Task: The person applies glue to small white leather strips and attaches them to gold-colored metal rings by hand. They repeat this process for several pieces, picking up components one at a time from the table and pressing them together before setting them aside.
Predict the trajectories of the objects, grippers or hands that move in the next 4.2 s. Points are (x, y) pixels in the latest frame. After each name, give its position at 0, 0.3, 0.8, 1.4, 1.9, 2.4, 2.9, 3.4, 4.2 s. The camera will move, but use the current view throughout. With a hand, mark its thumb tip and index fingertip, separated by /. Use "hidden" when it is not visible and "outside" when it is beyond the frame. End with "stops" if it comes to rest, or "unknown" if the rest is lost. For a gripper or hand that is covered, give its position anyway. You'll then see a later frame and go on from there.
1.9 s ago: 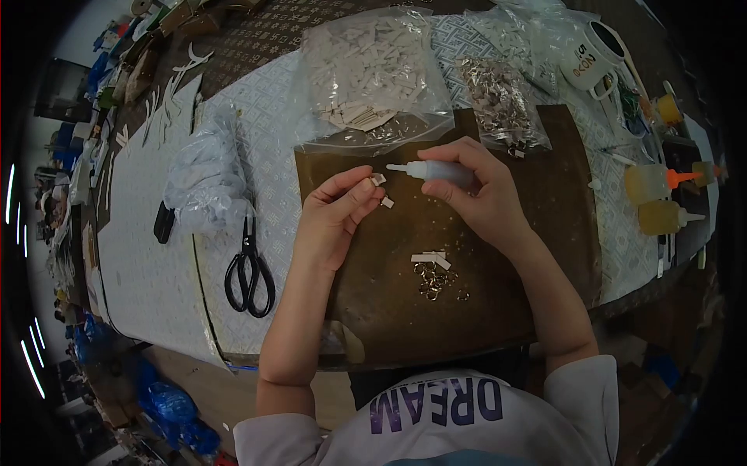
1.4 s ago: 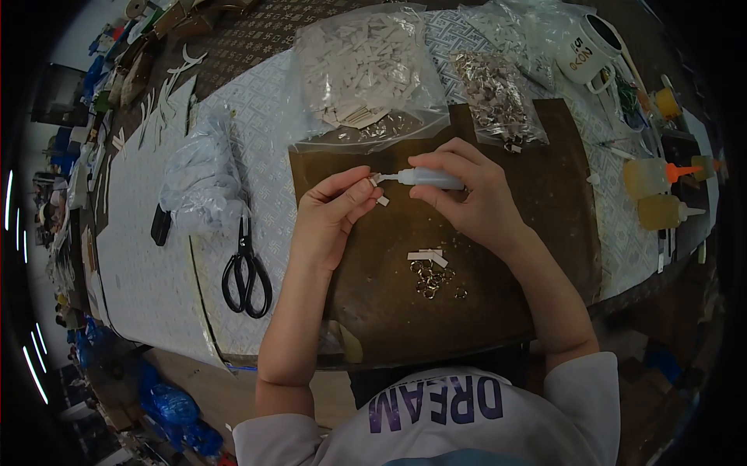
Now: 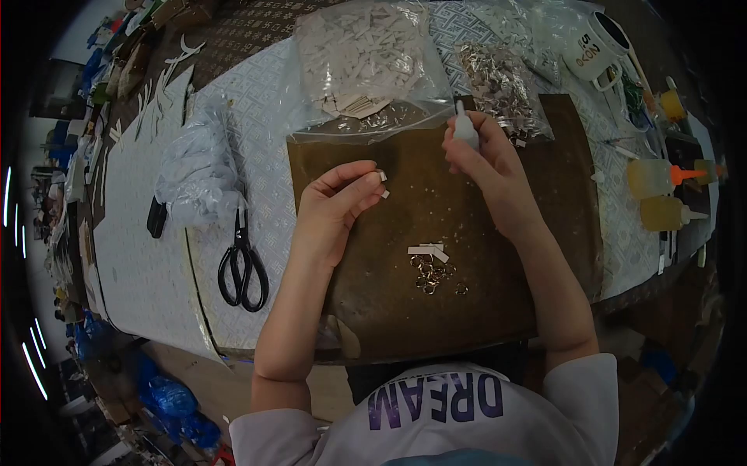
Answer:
small white glue bottle: (466, 132) (478, 155) (445, 226) (436, 244) (456, 196) (460, 179) (456, 189) (451, 190) (449, 189)
bunch of gold rings with white leather tabs: (382, 183) (380, 183) (367, 187) (365, 189) (374, 191) (384, 190) (386, 194) (387, 198) (394, 196)
small white leather strip: (418, 250) (418, 250) (418, 250) (418, 249) (405, 211) (407, 178) (404, 183) hidden hidden
left hand: (369, 178)/(371, 165) (368, 177)/(369, 165) (353, 175)/(334, 183) (359, 176)/(330, 200) (361, 183)/(325, 202) (384, 197)/(354, 218) (383, 200)/(359, 218) (387, 200)/(368, 217) (392, 197)/(391, 189)
right hand: (453, 142)/(449, 126) (442, 161)/(441, 151) (421, 250)/(418, 239) (426, 261)/(427, 243) (416, 221)/(423, 215) (419, 186)/(413, 181) (409, 199)/(406, 192) stops

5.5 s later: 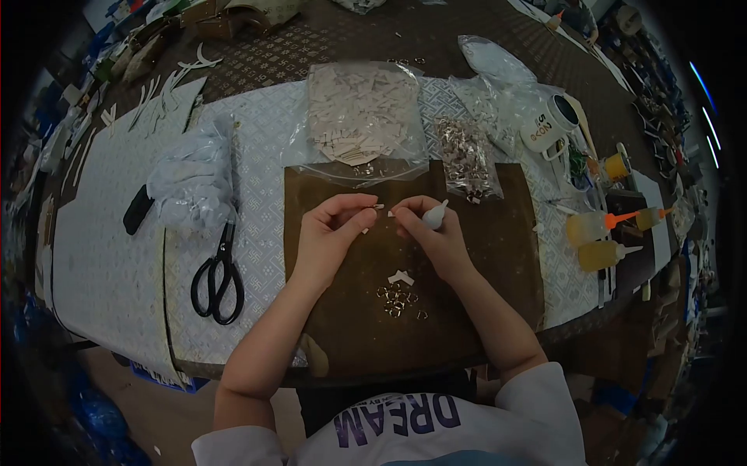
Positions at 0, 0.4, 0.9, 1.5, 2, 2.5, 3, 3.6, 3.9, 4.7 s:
small white glue bottle: (434, 217) (440, 217) (437, 217) (432, 222) (431, 225) (436, 220) (466, 206) (479, 195) (483, 190) (432, 216)
small white leather strip: (391, 213) (393, 210) (395, 207) (394, 211) (391, 217) (396, 205) (430, 185) hidden hidden (389, 204)
left hand: (369, 215)/(371, 200) (362, 206)/(366, 193) (360, 209)/(363, 197) (367, 218)/(357, 219) (373, 218)/(376, 208) (372, 223)/(362, 222) (386, 245)/(383, 245) (393, 224)/(401, 214) (408, 253)/(413, 250) (362, 202)/(364, 189)
right hand: (401, 211)/(397, 213) (406, 209)/(398, 209) (406, 213)/(399, 208) (404, 215)/(399, 208) (400, 219)/(396, 211) (406, 213)/(400, 206) (440, 192)/(435, 184) (470, 184)/(465, 176) (471, 177)/(463, 171) (401, 209)/(396, 204)

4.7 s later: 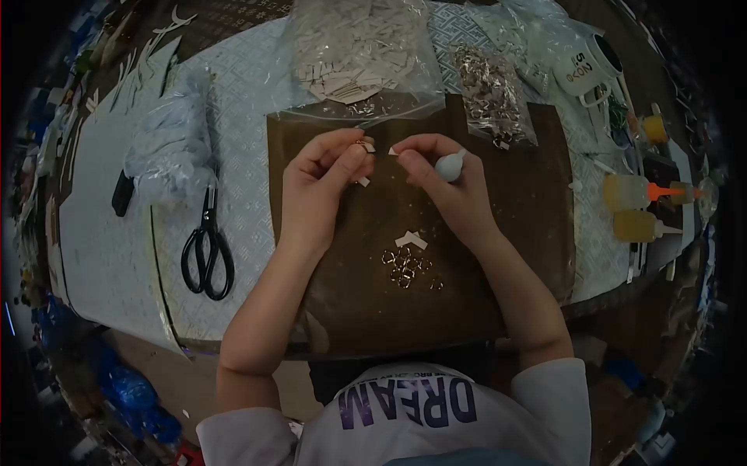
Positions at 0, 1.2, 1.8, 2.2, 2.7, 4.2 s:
small white glue bottle: (449, 167) (466, 150) (465, 138) (467, 131) (457, 127) (506, 127)
small white leather strip: (392, 151) (423, 135) hidden hidden hidden hidden
left hand: (355, 150)/(358, 133) (250, 247)/(250, 193) outside outside (422, 255)/(434, 242) (501, 240)/(493, 233)
right hand: (408, 158)/(402, 150) (437, 133)/(428, 132) (454, 127)/(445, 127) (466, 128)/(451, 134) (443, 120)/(437, 112) (493, 119)/(470, 107)

